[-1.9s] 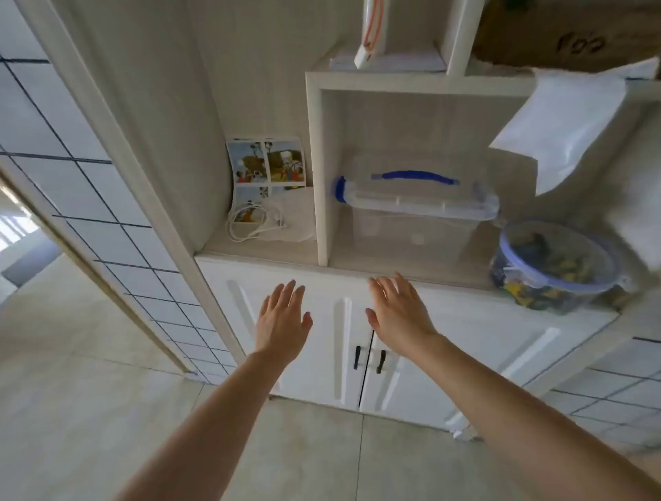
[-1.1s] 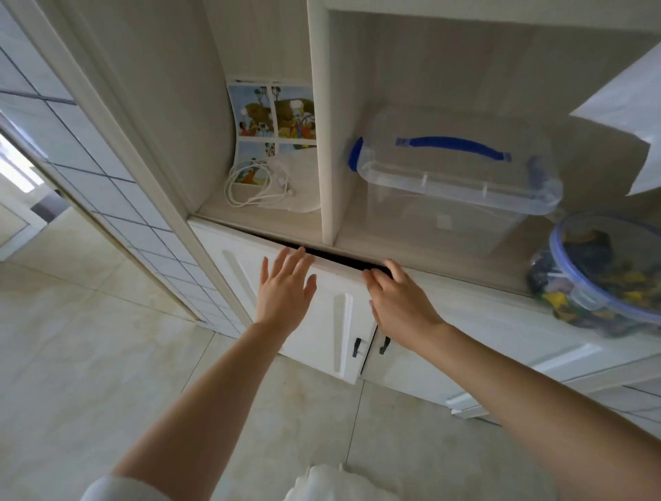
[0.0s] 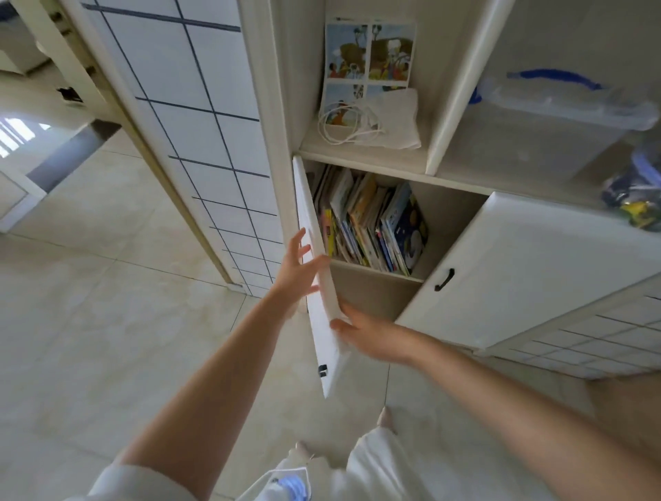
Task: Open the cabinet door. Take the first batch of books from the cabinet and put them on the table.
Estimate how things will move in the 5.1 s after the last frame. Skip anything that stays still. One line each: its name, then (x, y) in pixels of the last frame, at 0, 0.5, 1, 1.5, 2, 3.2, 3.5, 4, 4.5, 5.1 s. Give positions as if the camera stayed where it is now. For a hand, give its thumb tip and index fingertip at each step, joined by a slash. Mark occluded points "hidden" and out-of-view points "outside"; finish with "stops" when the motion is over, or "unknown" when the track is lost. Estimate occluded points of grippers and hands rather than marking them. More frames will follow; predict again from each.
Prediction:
white left cabinet door: (319, 294) (266, 277) (255, 273) (261, 289) (258, 262) stops
batch of books with blue space cover: (405, 229) (405, 229) (405, 229) (405, 229) (405, 229) (398, 229) (400, 227) (405, 224) (406, 232) (393, 251)
left hand: (330, 257)/(306, 229) (245, 256)/(253, 229) (224, 252)/(233, 231) (263, 227)/(268, 209) (357, 248)/(357, 233) (391, 249)/(376, 236) (394, 248)/(380, 236) (412, 250)/(393, 240) (410, 254)/(395, 247) (393, 274)/(377, 262)
right hand: (327, 317)/(327, 287) (197, 309)/(231, 292) (173, 296)/(208, 285) (325, 277)/(328, 271) (392, 220)/(399, 225) (371, 220)/(389, 216) (374, 223)/(390, 221) (390, 231)/(396, 219) (392, 243)/(401, 225) (402, 246)/(400, 218)

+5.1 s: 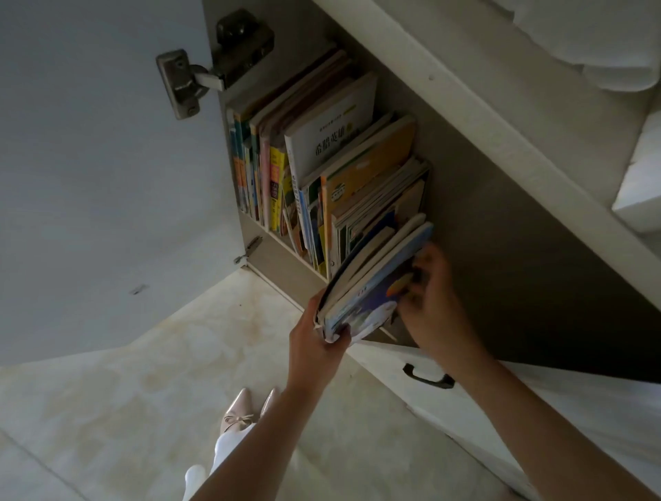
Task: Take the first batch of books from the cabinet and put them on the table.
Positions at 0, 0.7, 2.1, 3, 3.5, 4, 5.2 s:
batch of books with blue space cover: (374, 281) (344, 292) hidden hidden hidden hidden hidden
left hand: (349, 327)/(333, 292) (310, 323)/(304, 304) unknown
right hand: (390, 298)/(416, 241) (366, 304)/(380, 252) unknown

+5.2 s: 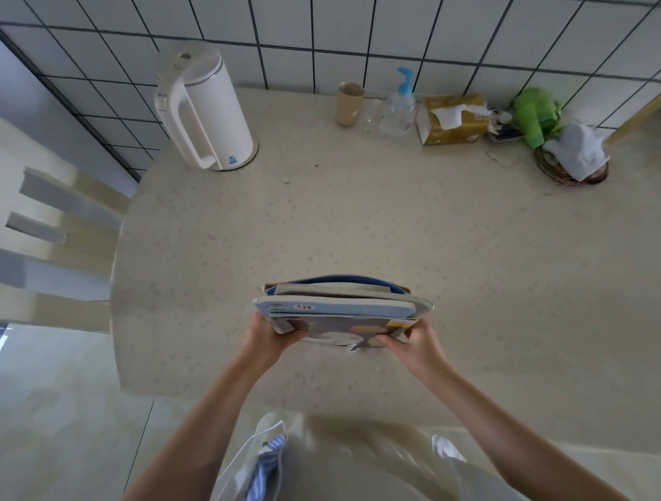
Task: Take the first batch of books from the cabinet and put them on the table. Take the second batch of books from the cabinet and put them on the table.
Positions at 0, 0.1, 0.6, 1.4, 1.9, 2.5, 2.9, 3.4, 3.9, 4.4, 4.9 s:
batch of books with blue space cover: (343, 313) (342, 313) (345, 260) (336, 259) (330, 251) (330, 251) (330, 251) hidden hidden hidden hidden
left hand: (308, 335)/(297, 303) (309, 332)/(298, 304) (311, 273)/(290, 247) (313, 251)/(298, 239) (310, 253)/(300, 234) (434, 362)/(445, 356) outside outside unknown
right hand: (381, 338)/(386, 324) (381, 338)/(386, 324) (380, 269)/(390, 252) (371, 252)/(381, 239) (381, 267)/(396, 247) (479, 429)/(498, 411) outside outside unknown

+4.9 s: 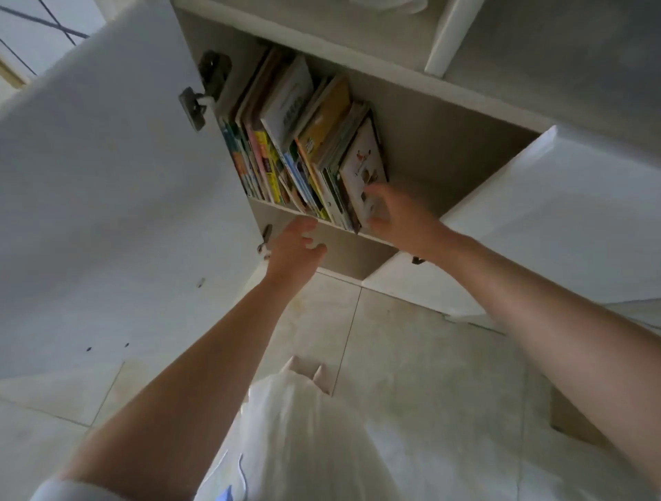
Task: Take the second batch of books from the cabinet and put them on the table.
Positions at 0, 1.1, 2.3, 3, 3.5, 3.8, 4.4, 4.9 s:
batch of books with white dog cover: (356, 168) (351, 176) (373, 175) (365, 198) (347, 203) (341, 236) (305, 313) (199, 490)
left hand: (324, 245)/(317, 223) (347, 212)/(326, 184) (366, 233)/(348, 194) (343, 239)/(335, 229) (337, 237)/(325, 214) (327, 261)/(322, 242) (255, 353)/(232, 307) outside
right hand: (366, 218)/(366, 194) (307, 154)/(338, 160) (346, 179)/(364, 168) (387, 198)/(388, 168) (374, 203)/(364, 183) (366, 219)/(363, 210) (339, 296)/(342, 278) outside

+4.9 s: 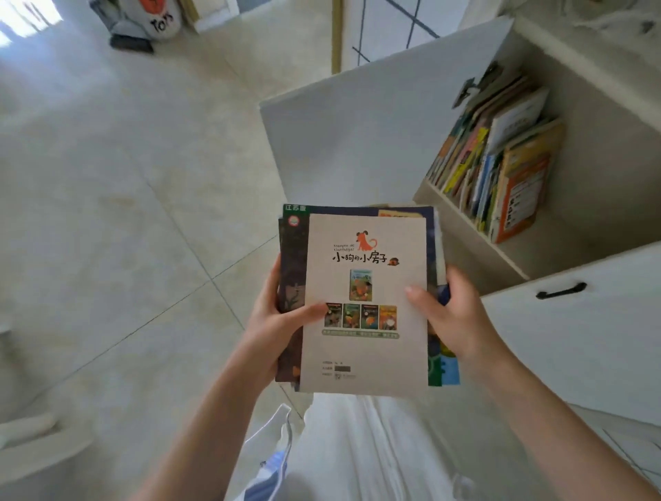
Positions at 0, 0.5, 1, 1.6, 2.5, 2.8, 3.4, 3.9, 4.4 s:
batch of books with white dog cover: (364, 300) outside outside outside hidden hidden outside hidden hidden
left hand: (326, 314)/(300, 258) outside outside outside unknown
right hand: (406, 285)/(414, 273) (113, 468)/(119, 447) outside outside outside outside outside unknown

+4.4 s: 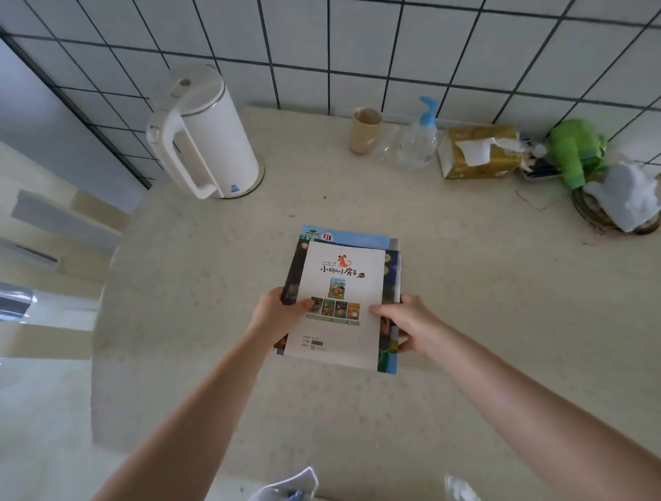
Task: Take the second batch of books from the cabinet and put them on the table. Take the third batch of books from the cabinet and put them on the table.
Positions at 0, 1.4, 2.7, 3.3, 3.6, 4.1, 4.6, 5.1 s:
batch of books with white dog cover: (339, 305) (352, 313) hidden hidden hidden hidden hidden hidden
left hand: (309, 300)/(303, 298) (332, 336)/(330, 306) outside unknown
right hand: (368, 312)/(377, 310) (416, 372)/(419, 339) outside unknown

